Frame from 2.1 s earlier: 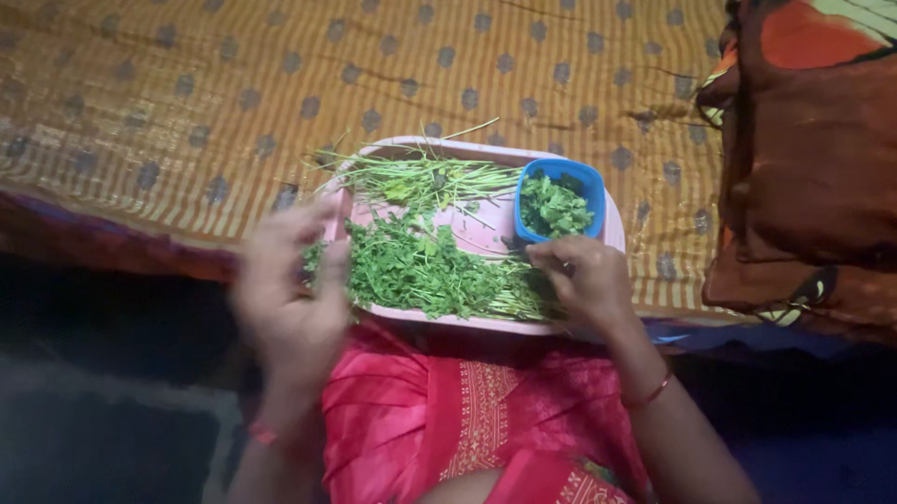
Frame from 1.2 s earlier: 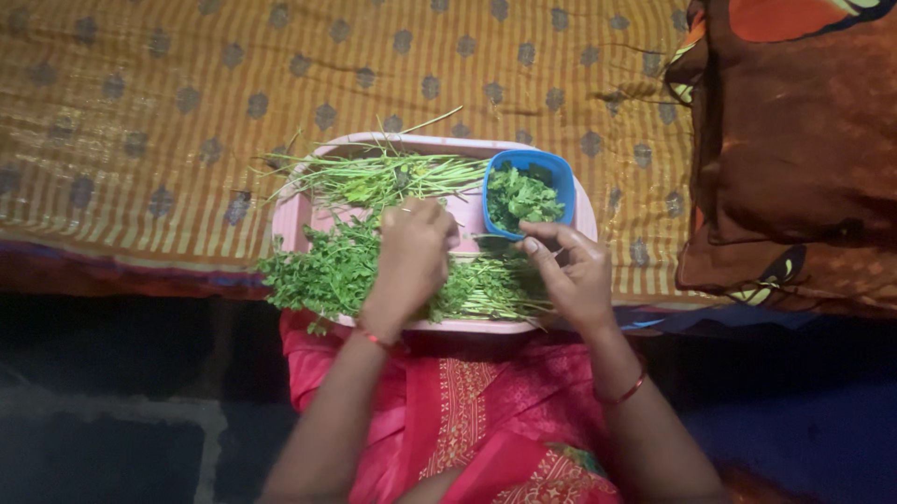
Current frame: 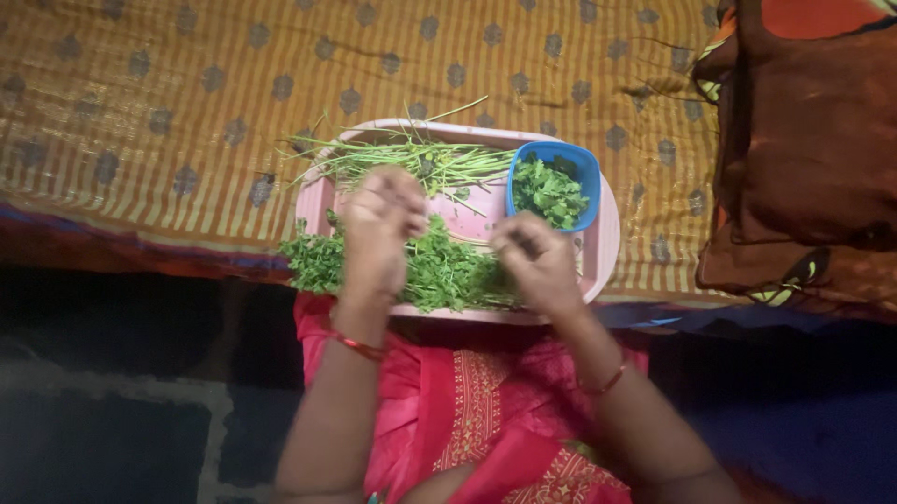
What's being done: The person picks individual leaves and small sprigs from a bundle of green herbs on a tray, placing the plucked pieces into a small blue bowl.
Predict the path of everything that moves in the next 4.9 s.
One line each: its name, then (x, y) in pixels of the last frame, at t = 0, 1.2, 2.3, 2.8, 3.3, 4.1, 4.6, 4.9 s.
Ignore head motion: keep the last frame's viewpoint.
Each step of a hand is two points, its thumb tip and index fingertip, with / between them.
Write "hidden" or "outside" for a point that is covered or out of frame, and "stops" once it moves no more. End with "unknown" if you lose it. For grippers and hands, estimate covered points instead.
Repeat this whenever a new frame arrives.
long-stemmed coriander sprig: hidden hidden (451, 169) (436, 172) (474, 208) (422, 156) (421, 167) (398, 155)
left hand: (412, 181)/(414, 182) (485, 229)/(485, 233) (454, 179)/(447, 169) (440, 180)/(436, 168) (481, 207)/(472, 206) (454, 171)/(451, 181) (446, 171)/(451, 175) (414, 171)/(410, 170)
right hand: (493, 237)/(491, 238) (601, 211)/(596, 198) (495, 237)/(489, 211) (488, 225)/(469, 200) (497, 222)/(492, 207) (522, 237)/(498, 231) (529, 213)/(526, 219) (596, 159)/(596, 150)

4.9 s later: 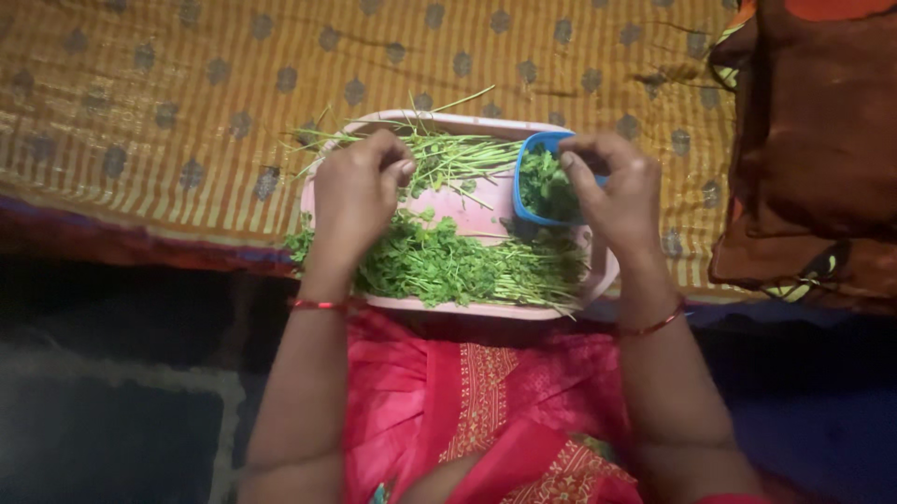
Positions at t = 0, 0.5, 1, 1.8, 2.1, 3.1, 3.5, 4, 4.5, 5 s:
thin coriander sprig: hidden hidden hidden (430, 148) (443, 156) (446, 205) (457, 187) (431, 174) (447, 170) (462, 192)
left hand: (407, 161)/(404, 160) (387, 165)/(385, 154) (468, 223)/(472, 224) (429, 145)/(424, 140) (445, 151)/(440, 140) (467, 195)/(462, 192) (461, 172)/(452, 171) (435, 153)/(422, 155) (440, 155)/(436, 157) (467, 172)/(463, 170)
right hand: (573, 154)/(572, 146) (571, 170)/(568, 161) (560, 195)/(553, 183) (472, 222)/(466, 202) (448, 214)/(446, 193) (477, 203)/(480, 192) (509, 189)/(502, 186) (503, 210)/(489, 208) (507, 204)/(493, 203) (497, 211)/(495, 213)

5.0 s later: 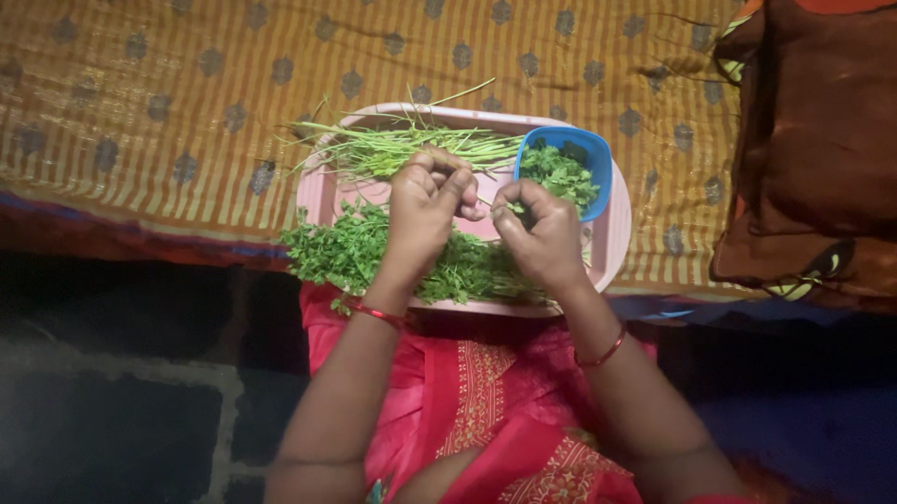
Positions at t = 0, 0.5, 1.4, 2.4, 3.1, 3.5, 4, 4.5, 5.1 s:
thin coriander sprig: (462, 188) (408, 150) hidden hidden hidden hidden hidden hidden hidden
left hand: (468, 167)/(464, 166) (410, 147)/(412, 152) (447, 232)/(458, 230) (429, 210)/(429, 205) (421, 234)/(424, 230) (412, 227)/(417, 223) (411, 220)/(426, 214) (430, 217)/(427, 217) (400, 181)/(403, 183)
right hand: (498, 208)/(496, 210) (581, 167)/(571, 147) (582, 192)/(583, 183) (481, 254)/(479, 237) (494, 236)/(497, 224) (502, 238)/(480, 224) (465, 267)/(454, 235) (468, 264)/(449, 234) (496, 265)/(487, 251)

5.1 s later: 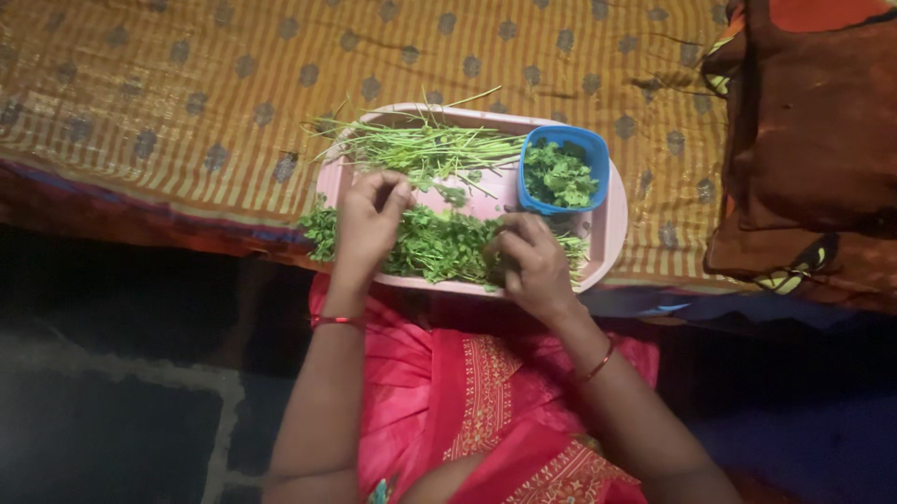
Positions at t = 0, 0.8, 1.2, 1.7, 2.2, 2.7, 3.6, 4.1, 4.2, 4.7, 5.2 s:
large branching coriander sprig: (428, 193) (409, 148) (355, 55) (318, 42) (380, 37) (444, 192) (460, 212) (435, 188) (436, 188) (444, 182) (443, 181)
small cluster of coriander leaves: hidden hidden hidden hidden hidden hidden hidden (520, 177) (520, 181) (508, 218) (508, 233)
left hand: (408, 182)/(411, 184) (394, 137)/(398, 146) (320, 7)/(331, 29) outside (310, 14)/(322, 27) (410, 179)/(421, 181) (461, 211)/(457, 205) (431, 186)/(429, 184) stops
right hand: (501, 266)/(492, 251) (452, 302)/(446, 249) (450, 305)/(446, 251) (454, 309)/(448, 246) (458, 316)/(449, 252) (519, 223)/(511, 209) (480, 213)/(482, 214) (552, 180)/(542, 164) (556, 172)/(537, 158) (516, 202)/(506, 196) (514, 220)/(510, 216)

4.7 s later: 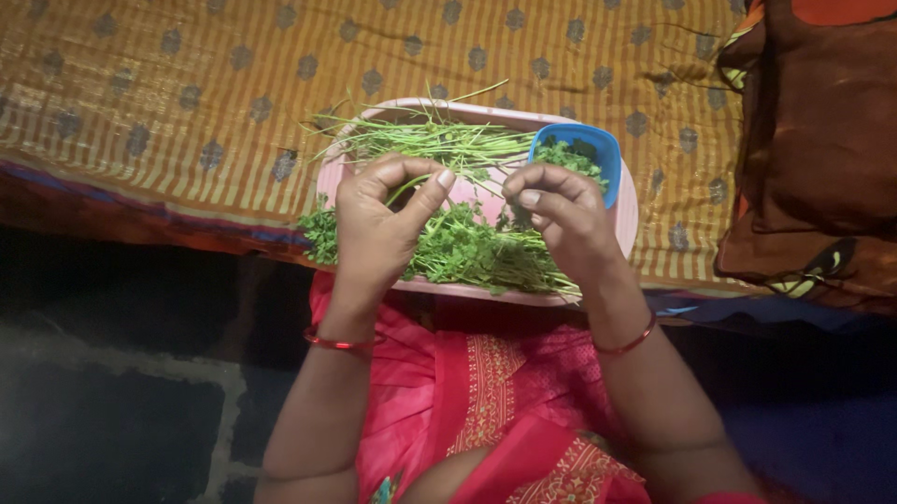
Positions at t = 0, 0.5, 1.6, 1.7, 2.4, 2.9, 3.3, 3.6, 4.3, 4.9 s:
large branching coriander sprig: (453, 176) (452, 175) (448, 180) (449, 176) (473, 173) (472, 185) (476, 196) (474, 190) (478, 194) (482, 197)
left hand: (446, 178)/(444, 177) (446, 179)/(444, 177) (442, 165)/(443, 159) (444, 166)/(445, 160) (469, 172)/(470, 162) (488, 196)/(472, 156) (497, 206)/(495, 178) (490, 197)/(486, 177) (498, 201)/(489, 180) (498, 204)/(497, 184)
right hand: (525, 197)/(516, 191) (523, 216)/(519, 212) (588, 162)/(577, 132) (577, 166)/(570, 141) (515, 209)/(516, 193) (516, 215)/(505, 192) (523, 203)/(517, 184) (524, 204)/(519, 183) (523, 207)/(518, 193) (524, 202)/(518, 191)

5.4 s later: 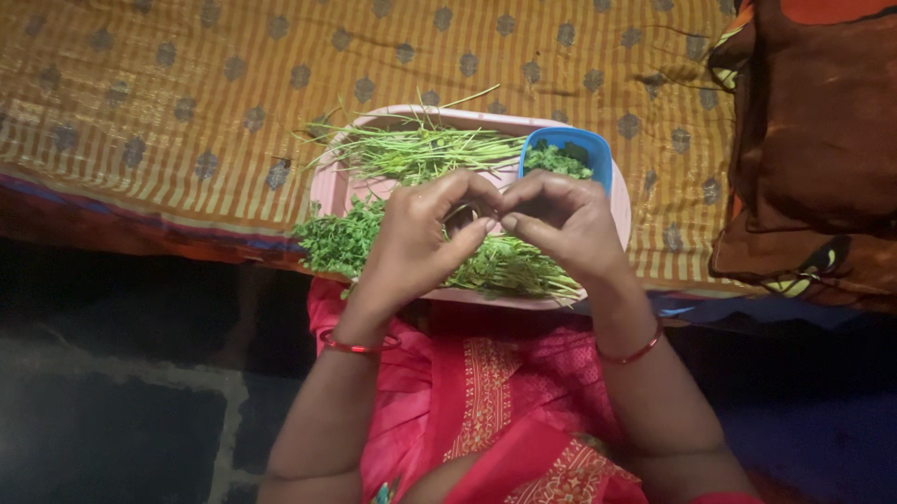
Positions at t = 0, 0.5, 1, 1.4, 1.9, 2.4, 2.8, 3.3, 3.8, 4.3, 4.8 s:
large branching coriander sprig: (476, 210) (464, 194) (456, 177) (457, 176) (456, 174) (450, 175) (400, 134) (369, 122) (325, 119) (438, 162) (445, 131)
left hand: (490, 219)/(496, 197) (494, 214)/(495, 192) (473, 188)/(462, 164) (478, 192)/(469, 172) (480, 180)/(466, 161) (482, 179)/(469, 164) (422, 142)/(413, 128) (388, 136)/(373, 111) (340, 127)/(319, 94) (426, 179)/(431, 154) (425, 160)/(427, 149)
right hand: (507, 219)/(508, 203) (528, 199)/(525, 183) (498, 228)/(489, 224) (524, 210)/(530, 216) (488, 215)/(471, 197) (491, 222)/(481, 216) (566, 168)/(563, 154) (450, 231)/(446, 205) (405, 211)/(393, 185) (461, 147)/(464, 141) (462, 220)/(456, 196)

